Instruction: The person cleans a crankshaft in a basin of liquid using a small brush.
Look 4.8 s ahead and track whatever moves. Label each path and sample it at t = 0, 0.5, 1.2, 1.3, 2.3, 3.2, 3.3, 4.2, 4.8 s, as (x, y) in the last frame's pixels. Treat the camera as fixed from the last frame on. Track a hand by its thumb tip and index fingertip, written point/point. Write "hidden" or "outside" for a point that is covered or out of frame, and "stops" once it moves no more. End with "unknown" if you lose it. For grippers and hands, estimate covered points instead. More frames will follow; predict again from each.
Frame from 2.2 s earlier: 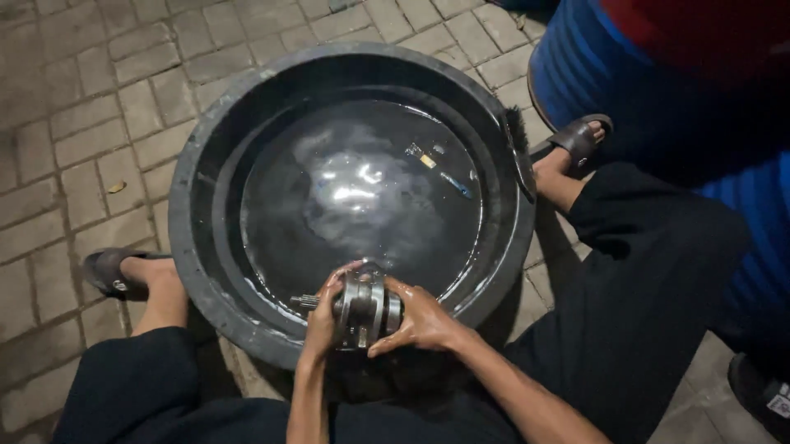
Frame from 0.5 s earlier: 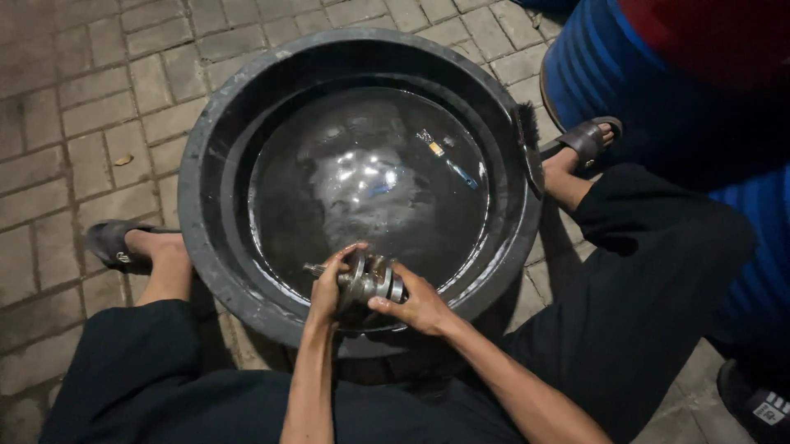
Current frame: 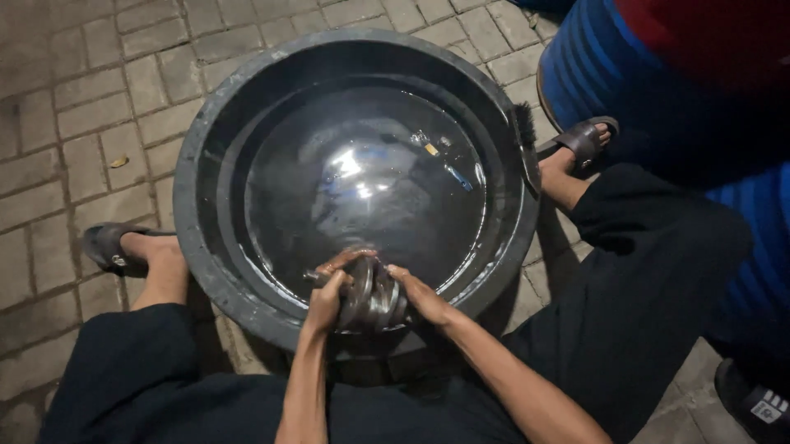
metal crankshaft: (372, 296) (363, 303) (367, 292) (370, 294) (373, 306) (368, 295) (368, 300) (356, 322) (358, 310)
left hand: (354, 283)/(373, 260) (346, 286)/(374, 262) (344, 267)/(362, 254) (353, 268)/(368, 258) (360, 278)/(375, 273) (349, 278)/(371, 259) (347, 286)/(373, 266) (333, 299)/(371, 286) (345, 291)/(381, 271)
right hand: (405, 271)/(384, 270) (390, 288)/(382, 294) (373, 337)/(376, 255) (393, 276)/(380, 267) (404, 271)/(387, 271) (391, 281)/(391, 261) (394, 274)/(382, 268) (383, 325)/(370, 343) (382, 311)/(353, 289)

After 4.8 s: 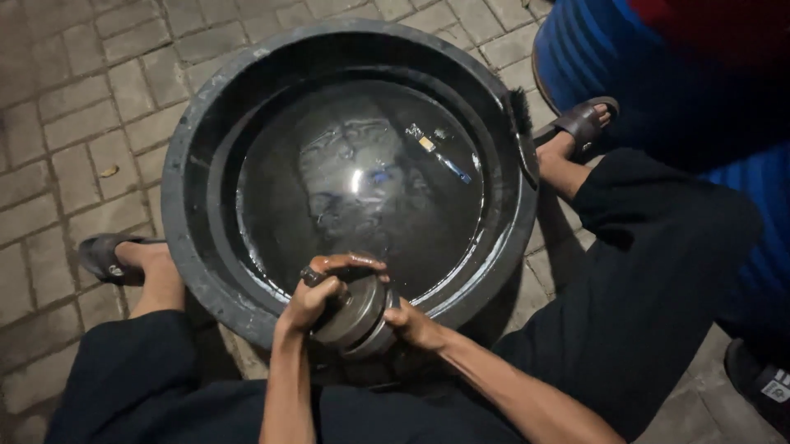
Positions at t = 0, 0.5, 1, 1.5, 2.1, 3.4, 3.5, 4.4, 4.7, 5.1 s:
metal crankshaft: (359, 314) (380, 293) (389, 287) (417, 280) (426, 294) (422, 291) (421, 291) (416, 300) (412, 309) (410, 313)
left hand: (344, 297)/(381, 274) (352, 292)/(372, 246) (356, 292)/(364, 258) (330, 284)/(377, 253) (396, 297)/(406, 273) (401, 281)/(395, 279) (403, 281)/(393, 279) (379, 245)/(389, 268) (375, 233)/(375, 253) (371, 239)/(390, 243)
right hand: (384, 314)/(354, 292) (391, 300)/(403, 288) (435, 307)/(401, 266) (458, 292)/(419, 238) (474, 292)/(422, 259) (440, 264)/(398, 251) (433, 259)/(395, 251) (415, 264)/(395, 267) (403, 274)/(390, 279) (402, 273)/(381, 285)

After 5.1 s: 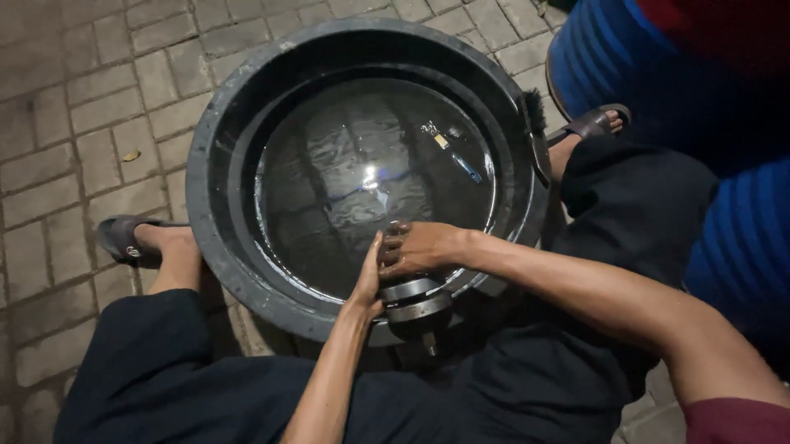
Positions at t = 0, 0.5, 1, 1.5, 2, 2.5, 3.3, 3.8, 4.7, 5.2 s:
left hand: (379, 230)/(397, 235) (409, 244)/(419, 252) (420, 250)/(415, 247) (415, 257)/(418, 253) (423, 251)/(412, 250) (416, 241)/(397, 239) (394, 237)/(403, 246) (381, 226)/(404, 244) (404, 233)/(409, 248) (387, 229)/(409, 248)
right hand: (409, 263)/(388, 274) (439, 265)/(421, 225) (436, 327)/(423, 256) (438, 329)/(416, 249) (451, 323)/(424, 247) (450, 316)/(422, 245) (442, 321)/(429, 266) (436, 323)/(407, 272) (439, 328)/(423, 255) (415, 305)/(412, 252)

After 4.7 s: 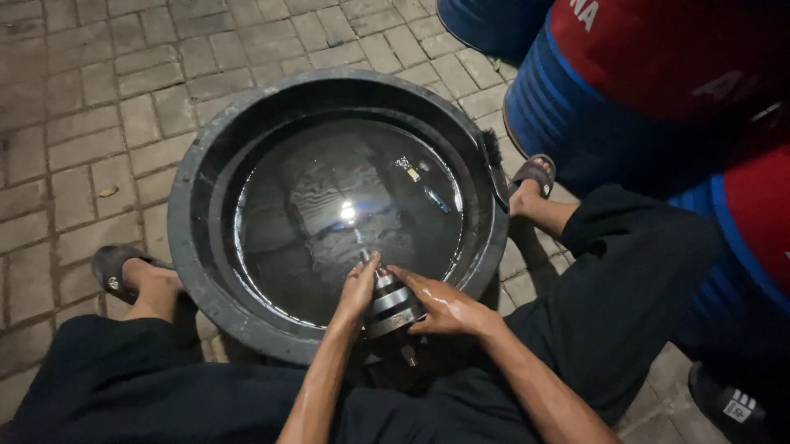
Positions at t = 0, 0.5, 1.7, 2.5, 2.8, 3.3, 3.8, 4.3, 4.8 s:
left hand: (378, 254)/(384, 269) (363, 250)/(384, 270) (366, 250)/(386, 270) (364, 250)/(389, 272) (364, 249)/(388, 273) (362, 249)/(388, 272) (364, 248)/(382, 269) (358, 253)/(378, 272) (365, 252)/(382, 270)
right hand: (409, 338)/(395, 271) (386, 313)/(385, 268) (398, 291)/(389, 277) (386, 318)/(385, 269) (385, 347)/(384, 262) (397, 324)/(384, 266) (368, 342)/(371, 272) (402, 312)/(396, 276) (416, 254)/(422, 268)

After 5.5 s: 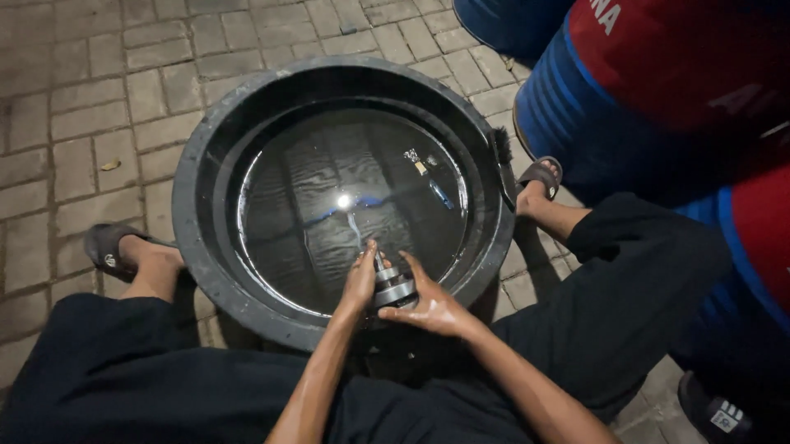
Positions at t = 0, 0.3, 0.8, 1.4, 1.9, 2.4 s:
left hand: (371, 242)/(385, 261) (373, 242)/(387, 263) (383, 251)/(389, 266) (379, 250)/(388, 264) (376, 250)/(380, 261) (386, 254)/(376, 255)
right hand: (380, 315)/(400, 251) (385, 316)/(392, 253) (386, 309)/(396, 250) (389, 309)/(386, 264) (405, 308)/(386, 264) (378, 308)/(387, 262)

